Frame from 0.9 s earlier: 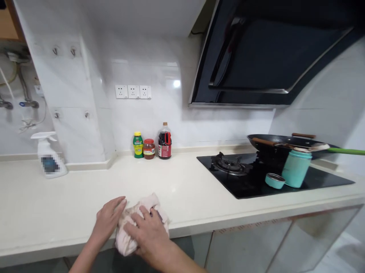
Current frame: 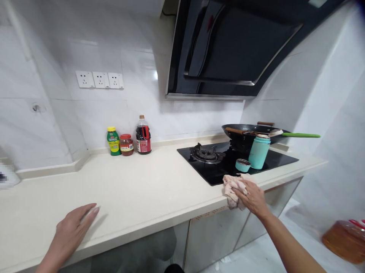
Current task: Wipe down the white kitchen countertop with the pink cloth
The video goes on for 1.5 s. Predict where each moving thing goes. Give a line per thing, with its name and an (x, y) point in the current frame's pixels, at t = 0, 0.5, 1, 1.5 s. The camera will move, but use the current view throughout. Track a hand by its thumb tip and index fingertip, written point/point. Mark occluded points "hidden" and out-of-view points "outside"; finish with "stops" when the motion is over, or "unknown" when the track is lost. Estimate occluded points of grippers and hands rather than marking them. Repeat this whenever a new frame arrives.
pink cloth: (235, 190) (190, 208) (188, 210) (221, 200)
right hand: (234, 188)/(233, 184) (182, 218)/(185, 206) (189, 217)/(183, 211) (213, 209)/(212, 195)

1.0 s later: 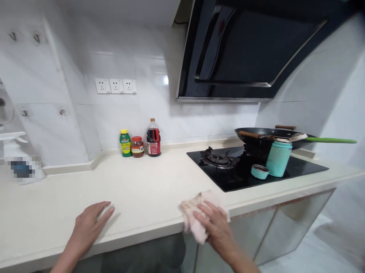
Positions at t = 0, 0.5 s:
pink cloth: (201, 214) (236, 206)
right hand: (202, 222)/(196, 214) (228, 216)/(226, 201)

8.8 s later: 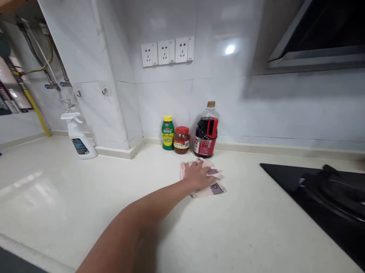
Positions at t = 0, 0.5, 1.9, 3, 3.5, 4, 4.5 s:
pink cloth: (204, 178) (290, 268) outside outside outside outside outside
left hand: (219, 179)/(211, 170) outside/(320, 265) (150, 245)/(153, 227) (150, 246)/(153, 222) (152, 248)/(154, 223) (142, 234)/(149, 226) (146, 239)/(151, 228)

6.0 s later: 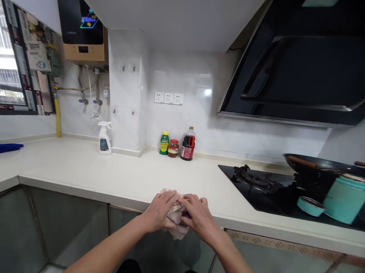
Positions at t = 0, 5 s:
pink cloth: (177, 215) (185, 190)
left hand: (176, 231)/(180, 197) (183, 198)/(183, 185)
right hand: (185, 218)/(177, 201) (218, 209)/(211, 202)

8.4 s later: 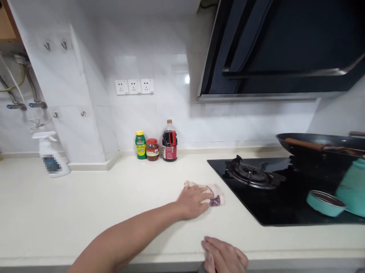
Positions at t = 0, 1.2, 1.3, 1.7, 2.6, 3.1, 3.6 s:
pink cloth: (207, 195) (154, 238) (166, 234) (209, 211) (204, 229) (110, 223) hidden
small teal thermos lid cup: (325, 203) (325, 203) (325, 203) (325, 203) (325, 203) (329, 202) (327, 223)
left hand: (209, 205)/(213, 196) (139, 195)/(141, 196) (141, 197)/(142, 200) (142, 198)/(143, 201) (229, 263)/(225, 234) (124, 223)/(129, 215) unknown
right hand: (211, 252)/(204, 245) outside/(152, 229) (164, 262)/(169, 225) (208, 221)/(208, 205) (311, 205)/(347, 210) (309, 198)/(332, 204) (306, 219)/(319, 208)

